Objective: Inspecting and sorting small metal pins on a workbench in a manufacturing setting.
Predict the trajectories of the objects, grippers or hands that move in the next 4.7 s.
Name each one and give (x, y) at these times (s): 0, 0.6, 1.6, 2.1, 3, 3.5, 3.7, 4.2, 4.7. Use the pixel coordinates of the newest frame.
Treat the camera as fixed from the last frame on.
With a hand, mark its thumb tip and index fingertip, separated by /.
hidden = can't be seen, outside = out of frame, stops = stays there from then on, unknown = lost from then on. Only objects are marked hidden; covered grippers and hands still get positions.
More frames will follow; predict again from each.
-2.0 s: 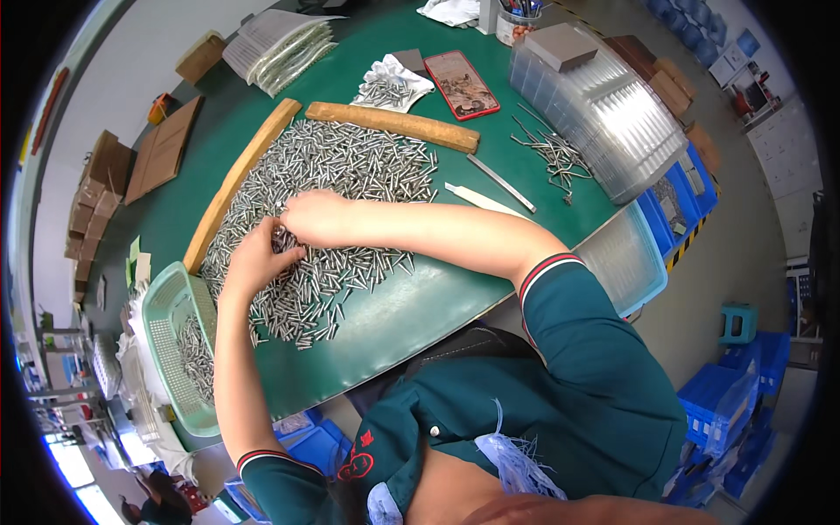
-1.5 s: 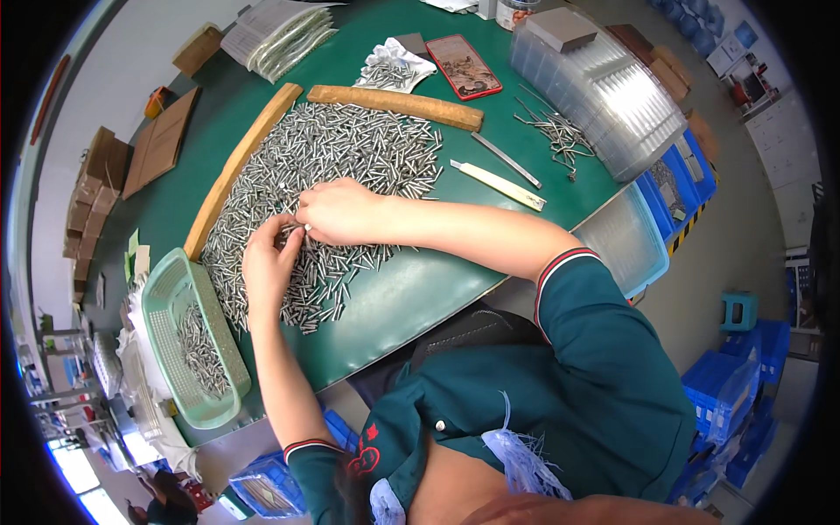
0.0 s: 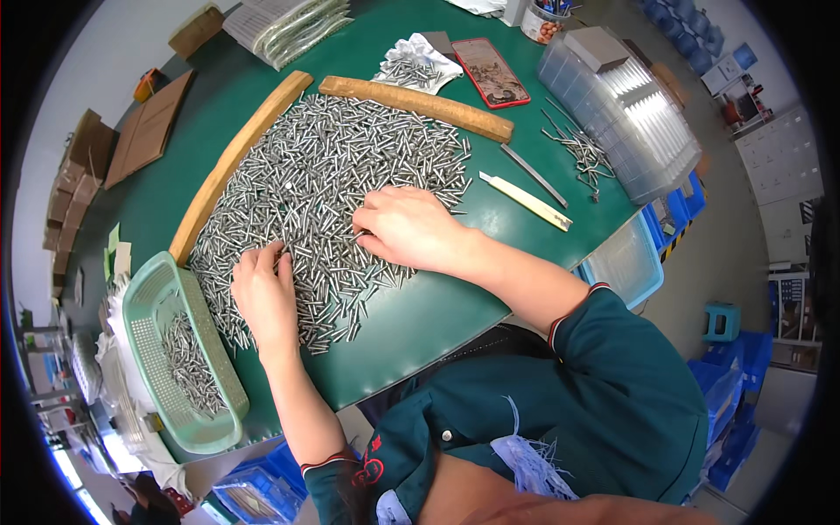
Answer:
small bunch of metal pins: hidden (345, 218) (321, 240) (336, 230) (339, 233) (337, 231) (336, 231) (353, 210) (355, 226)
left hand: (281, 255)/(276, 243) (293, 240)/(293, 233) (311, 245)/(308, 236) (331, 241)/(333, 226) (335, 242)/(336, 228) (334, 241)/(334, 224) (335, 241)/(333, 225) (339, 263)/(304, 224) (318, 244)/(313, 232)
right hand: (367, 239)/(372, 229) (354, 229)/(355, 218) (335, 246)/(327, 243) (340, 243)/(333, 249) (345, 241)/(347, 239) (345, 241)/(345, 237) (346, 240)/(342, 234) (357, 200)/(350, 220) (359, 201)/(344, 214)

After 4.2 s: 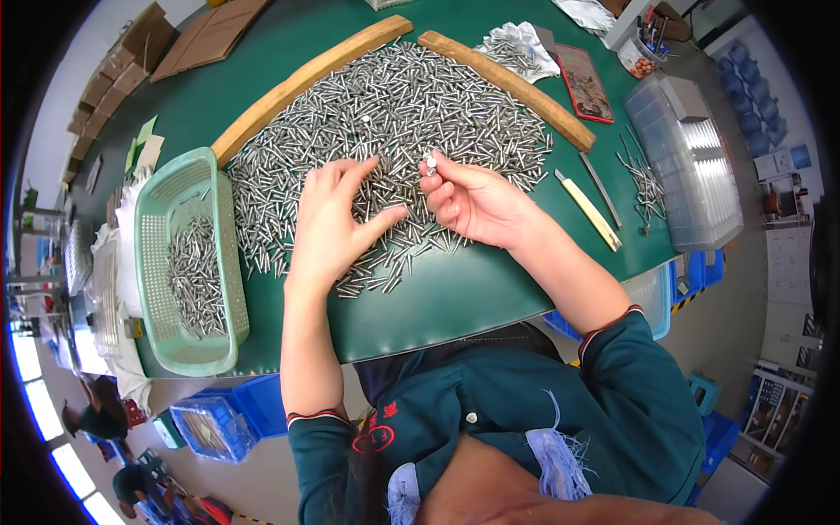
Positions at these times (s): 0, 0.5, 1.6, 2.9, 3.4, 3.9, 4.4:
small bunch of metal pins: (430, 163) (429, 178) hidden (408, 186) (410, 176) stops
left hand: (396, 211)/(373, 161) (380, 186)/(379, 172) (381, 182)/(381, 172) (397, 193)/(392, 183) (407, 182)/(409, 166) (407, 185)/(414, 172) (411, 188)/(411, 170)
right hand: (438, 154)/(425, 171) (441, 156)/(422, 163) (606, 139)/(609, 139) (424, 193)/(427, 179) (418, 179)/(419, 191) stops

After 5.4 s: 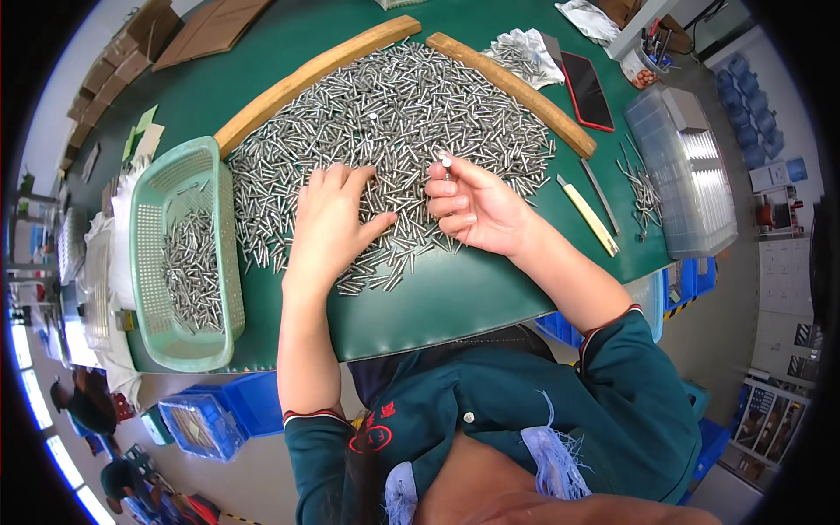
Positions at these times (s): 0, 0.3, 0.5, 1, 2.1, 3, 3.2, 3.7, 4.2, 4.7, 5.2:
small bunch of metal pins: (446, 165) (441, 186) (431, 185) (420, 176) (454, 185) (418, 184) (413, 180) (412, 182) (416, 173) (419, 166) (423, 167)
left hand: (385, 216)/(371, 174) (389, 191)/(385, 181) (394, 184)/(391, 172) (408, 187)/(410, 160) (405, 212)/(384, 171) (400, 194)/(404, 177) (399, 192)/(406, 173) (410, 197)/(404, 193) (410, 181)/(406, 173) (412, 173)/(413, 163) (419, 178)/(421, 161)
right hand: (446, 155)/(440, 174) (448, 161)/(428, 171) (434, 171)/(421, 180) (428, 182)/(425, 186) (451, 158)/(440, 171) (422, 185)/(416, 189) (420, 181)/(413, 185) (415, 186)/(412, 189) (423, 173)/(416, 177) (426, 172)/(420, 173) (431, 166)/(425, 175)

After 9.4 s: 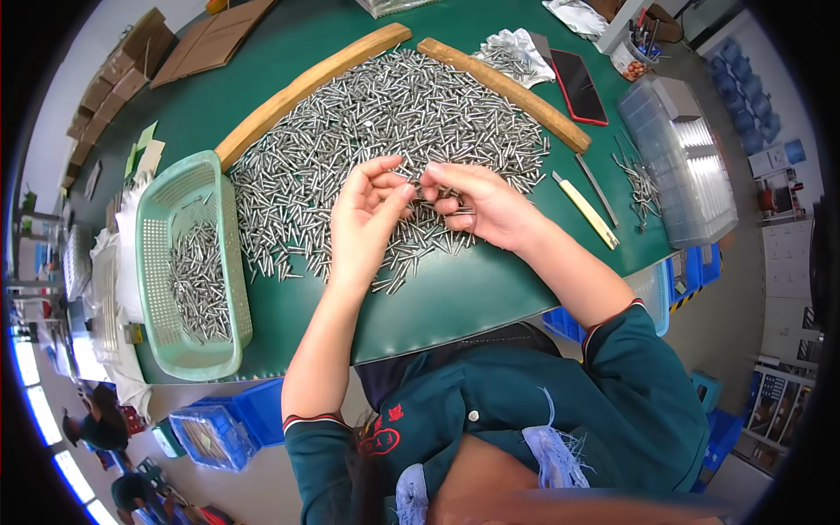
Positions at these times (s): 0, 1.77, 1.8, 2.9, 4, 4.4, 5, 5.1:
small bunch of metal pins: (423, 184) (420, 181) (420, 181) (460, 179) (412, 187) (425, 187) (416, 182) (417, 182)
left hand: (410, 189)/(400, 160) (414, 188)/(417, 164) (414, 188)/(418, 165) (421, 216)/(409, 189) (421, 197)/(424, 171) (395, 184)/(396, 157) (411, 188)/(418, 174) (413, 188)/(420, 174)
right hand: (434, 167)/(427, 185) (428, 180)/(423, 188) (428, 179)/(424, 188) (458, 141)/(444, 161) (426, 182)/(426, 194) (428, 183)/(432, 195) (424, 185)/(424, 196) (424, 185)/(423, 196)

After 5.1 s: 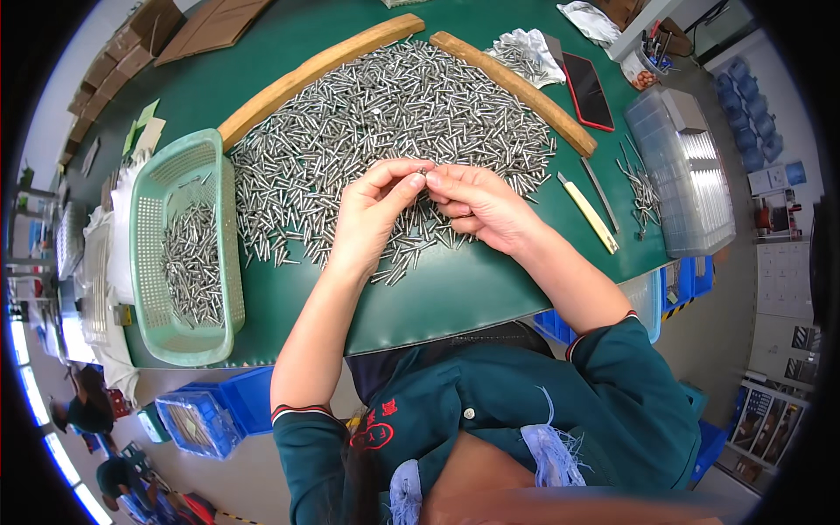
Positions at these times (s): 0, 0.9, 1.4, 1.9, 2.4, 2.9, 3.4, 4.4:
small bunch of metal pins: (424, 173) (446, 165) (463, 182) (430, 175) (423, 172) (420, 185) (427, 173) (424, 174)
left hand: (420, 179)/(427, 165) (392, 212)/(377, 172) (405, 188)/(401, 173) (415, 183)/(416, 165) (413, 182)/(417, 158) (406, 173)/(411, 152) (425, 185)/(433, 161) (420, 182)/(431, 167)
right hand: (432, 176)/(429, 187) (448, 155)/(439, 173) (451, 156)/(443, 170) (437, 168)/(434, 184) (437, 167)/(431, 176) (427, 177)/(421, 196) (436, 167)/(429, 183) (433, 180)/(426, 192)

